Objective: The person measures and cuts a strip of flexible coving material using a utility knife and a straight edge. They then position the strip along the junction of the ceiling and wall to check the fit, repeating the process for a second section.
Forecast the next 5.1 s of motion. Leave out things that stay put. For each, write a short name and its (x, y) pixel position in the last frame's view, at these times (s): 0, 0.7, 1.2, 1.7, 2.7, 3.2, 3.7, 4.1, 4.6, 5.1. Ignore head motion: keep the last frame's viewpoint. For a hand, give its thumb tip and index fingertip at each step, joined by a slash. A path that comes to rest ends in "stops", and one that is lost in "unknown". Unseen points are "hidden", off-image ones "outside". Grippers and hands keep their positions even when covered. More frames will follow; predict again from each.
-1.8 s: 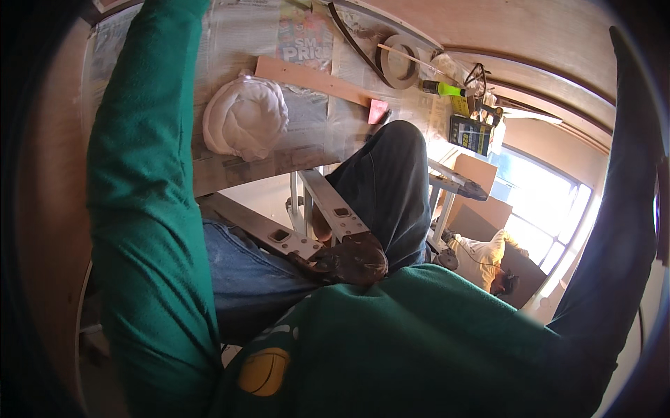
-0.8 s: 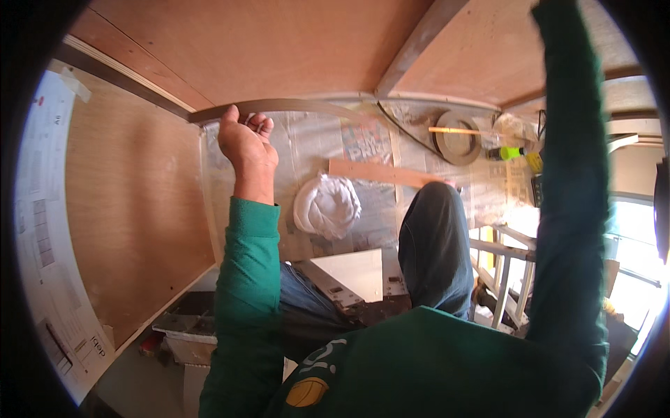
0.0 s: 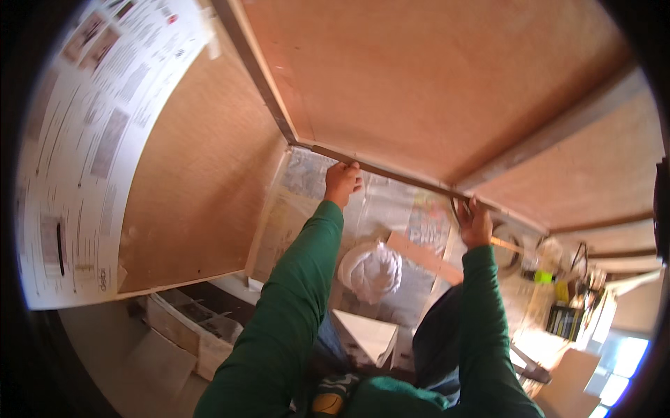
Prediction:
long brown flexible trim strip: (392, 176) (379, 162) (387, 158) (386, 162) (378, 165) stops
left hand: (357, 161)/(355, 168) (338, 151)/(337, 156) (349, 147)/(337, 151) (340, 159)/(327, 146) (350, 162)/(320, 142) (351, 161)/(319, 143) (352, 161)/(318, 143) (354, 161)/(318, 144) (356, 161)/(316, 143) (359, 160)/(317, 142)
right hand: (474, 200)/(474, 196) (452, 176)/(453, 174) (464, 178)/(460, 179) (459, 180)/(456, 182) (446, 188)/(445, 188) (442, 187)/(443, 190) (443, 188)/(447, 192) (452, 191)/(455, 194) (448, 194)/(449, 196) (450, 195)/(451, 198)

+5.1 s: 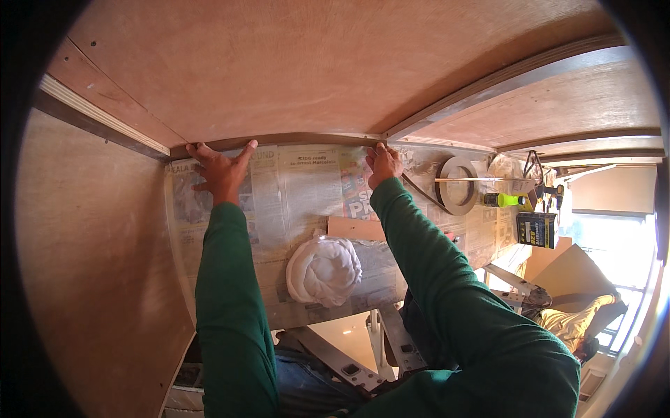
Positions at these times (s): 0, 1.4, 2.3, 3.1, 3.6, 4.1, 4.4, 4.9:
long brown flexible trim strip: (281, 139) (268, 142) (294, 137) (296, 135) (282, 136) (295, 134) (285, 137) (307, 137)
left hand: (255, 143)/(196, 142) (249, 149)/(186, 147) (241, 147)/(206, 147) (250, 144)/(237, 141) (232, 148)/(222, 143) (247, 144)/(231, 142) (237, 147)/(221, 145) (258, 145)/(242, 142)
right hand: (380, 144)/(381, 145) (330, 231)/(360, 191) (316, 232)/(354, 195) (336, 199)/(351, 189) (321, 201)/(334, 191) (333, 200)/(350, 191) (322, 207)/(338, 193) (329, 210)/(369, 186)

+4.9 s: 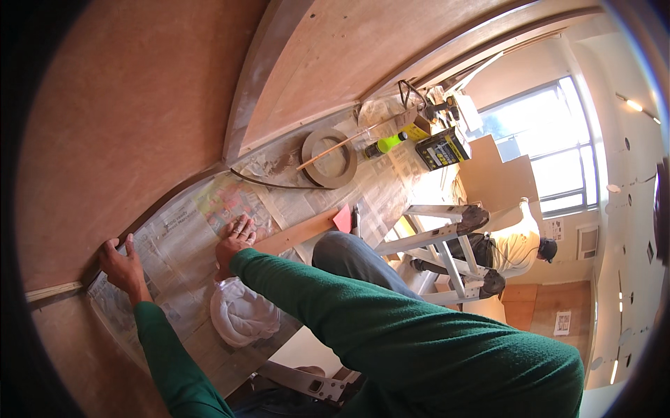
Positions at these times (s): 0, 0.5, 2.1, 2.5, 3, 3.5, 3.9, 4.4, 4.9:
long brown flexible trim strip: (160, 203) (153, 209) (140, 220) (134, 228) (138, 226) (143, 220) stops
right hand: (221, 251)/(233, 212) (215, 281)/(228, 225) (215, 279)/(230, 223) (218, 279)/(231, 221) (216, 281)/(231, 223) stops

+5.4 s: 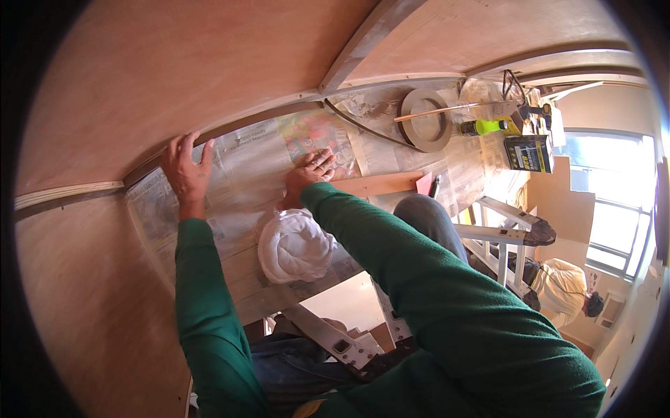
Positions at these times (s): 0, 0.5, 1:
long brown flexible trim strip: (223, 130) (222, 129) (200, 147)
left hand: (208, 142)/(195, 133) (216, 130)/(209, 126) (343, 247)/(309, 219)
right hand: (278, 209)/(311, 153) (278, 208)/(313, 152) (279, 189)/(313, 141)

